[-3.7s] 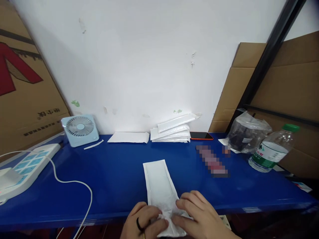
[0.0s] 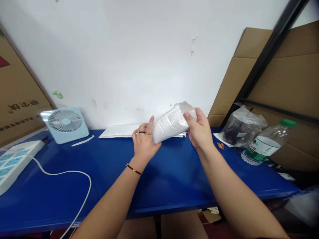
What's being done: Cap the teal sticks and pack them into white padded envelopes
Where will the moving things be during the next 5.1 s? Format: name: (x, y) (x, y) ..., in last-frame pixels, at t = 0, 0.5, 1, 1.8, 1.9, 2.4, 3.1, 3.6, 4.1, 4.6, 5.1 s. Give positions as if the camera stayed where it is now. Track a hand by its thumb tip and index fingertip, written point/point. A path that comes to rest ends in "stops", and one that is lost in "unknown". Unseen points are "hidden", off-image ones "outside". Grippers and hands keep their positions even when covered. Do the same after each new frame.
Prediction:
white padded envelope: (172, 123) (155, 131) (145, 129) (112, 133) (116, 139) (114, 156) (115, 153) stops
smartphone with lit screen: (207, 155) (207, 155) (207, 155) (207, 155) (207, 155) (203, 152) (217, 154) stops
teal stick: hidden hidden hidden hidden hidden hidden (175, 152) (166, 150) (163, 146) (166, 145) (166, 145)
left hand: (159, 138)/(153, 117) (158, 126)/(163, 126) (147, 127)/(150, 122) (96, 139)/(111, 125) (96, 146)/(112, 132) (150, 157)/(150, 140) (169, 163)/(169, 154) (163, 151)/(163, 152) (159, 147)/(159, 147) (166, 151)/(164, 152) (165, 146)/(162, 149)
right hand: (186, 115)/(186, 114) (177, 142)/(172, 139) (177, 137)/(177, 142) (175, 140)/(176, 146) (175, 140)/(175, 145) (197, 153)/(206, 140) (184, 150)/(180, 148) (176, 150)/(174, 147) (179, 146)/(178, 145) (178, 151)/(178, 150) (178, 147)/(179, 146)

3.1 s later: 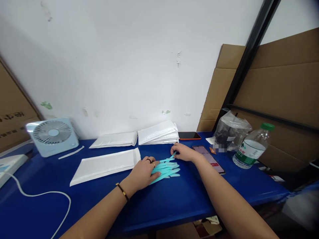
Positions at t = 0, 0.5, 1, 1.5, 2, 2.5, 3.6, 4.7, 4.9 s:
teal stick: (167, 159) (159, 158) (156, 154) (158, 153) (158, 153) hidden hidden hidden hidden
left hand: (161, 172)/(161, 162) (155, 159)/(155, 160) (151, 155)/(151, 155) (158, 159)/(157, 160) (156, 154)/(154, 157) (151, 154)/(148, 154) (139, 172)/(138, 170) (157, 168)/(154, 166) (156, 168)/(152, 170)
right hand: (177, 157)/(173, 155) (168, 157)/(167, 154) (171, 153)/(171, 152) (170, 159)/(171, 157) (170, 155)/(172, 153) (169, 154)/(170, 151) (166, 153)/(167, 154) (167, 166)/(168, 163) (165, 168)/(167, 166)

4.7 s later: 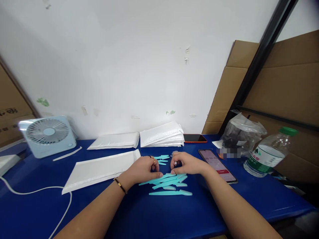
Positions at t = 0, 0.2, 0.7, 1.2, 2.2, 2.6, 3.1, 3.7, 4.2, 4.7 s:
teal stick: hidden hidden hidden hidden (166, 179) (166, 179) (166, 179) (166, 179) (167, 178) (164, 164)
teal stick: hidden hidden hidden hidden (166, 184) (166, 184) (169, 183) (164, 162) hidden hidden
left hand: (162, 174)/(157, 172) (160, 175)/(156, 176) (162, 168)/(158, 168) (155, 161)/(153, 160) (158, 168)/(157, 164) (162, 171)/(159, 174) (159, 165)/(156, 164) (161, 163)/(157, 165) (163, 174)/(160, 172) (159, 164)/(157, 166)
right hand: (173, 172)/(173, 169) (171, 175)/(172, 172) (178, 176)/(178, 173) (177, 163)/(178, 159) (177, 158)/(176, 159) (179, 177)/(177, 172) (177, 166)/(173, 164) (174, 163)/(174, 162) (180, 180)/(179, 175) (175, 165)/(175, 164)

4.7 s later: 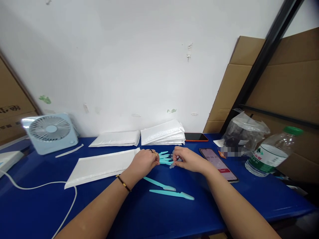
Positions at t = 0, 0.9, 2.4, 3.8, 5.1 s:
teal stick: (171, 193) (171, 193) (158, 155) hidden hidden
teal stick: (159, 184) (160, 170) hidden hidden hidden
teal stick: hidden hidden hidden (149, 153) (150, 146)
teal stick: hidden hidden hidden (159, 151) (160, 160)
left hand: (160, 162)/(157, 164) (155, 169)/(154, 169) (157, 156)/(156, 159) (173, 192)/(170, 169) (143, 153)/(141, 155)
right hand: (175, 164)/(176, 163) (173, 174)/(174, 174) (177, 148)/(176, 150) (168, 153)/(167, 153) unknown

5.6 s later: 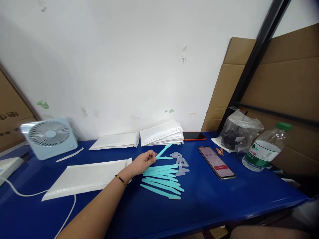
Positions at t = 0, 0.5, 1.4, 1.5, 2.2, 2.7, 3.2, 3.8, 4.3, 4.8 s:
teal stick: (162, 151) (161, 154) (157, 155) (154, 155) (156, 152) stops
teal stick: (162, 167) (162, 167) (162, 167) (162, 167) (162, 167) (162, 167) (160, 161) (162, 159) hidden hidden
teal stick: hidden hidden hidden hidden hidden hidden (161, 171) (166, 170) (161, 159) (163, 155)
left hand: (156, 158)/(155, 161) (153, 157)/(151, 159) (149, 156)/(149, 155) (151, 158)/(151, 156) (156, 167)/(154, 169) (155, 165)/(155, 167) (150, 161)/(149, 165) (160, 173)/(159, 171) (155, 160)/(154, 163) (155, 157)/(154, 160)

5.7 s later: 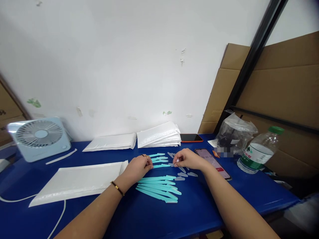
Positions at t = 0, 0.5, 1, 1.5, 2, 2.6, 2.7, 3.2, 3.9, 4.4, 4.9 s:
teal stick: (159, 178) (159, 178) (159, 178) (163, 177) (158, 168) (157, 166) (158, 167) (159, 166) (159, 166) hidden hidden
teal stick: hidden hidden hidden hidden (157, 178) (157, 178) (157, 178) (157, 178) (159, 173) (160, 167) (160, 168)
left hand: (151, 166)/(150, 168) (151, 164)/(150, 165) (151, 163)/(151, 165) (158, 176)/(157, 174) (152, 168)/(150, 170) (152, 167)/(150, 168) (152, 166)/(150, 168) (152, 167)/(151, 168) (155, 173)/(153, 174) (154, 168)/(153, 169) (157, 169)/(156, 167)
right hand: (175, 166)/(174, 165) (174, 165)/(173, 164) (172, 164)/(171, 163) (181, 169)/(181, 167) (178, 164)/(174, 164) (183, 168)/(178, 163) (181, 168)/(177, 165) (173, 166)/(171, 165) (184, 174)/(180, 172) (174, 167)/(169, 167) (171, 169)/(167, 168)

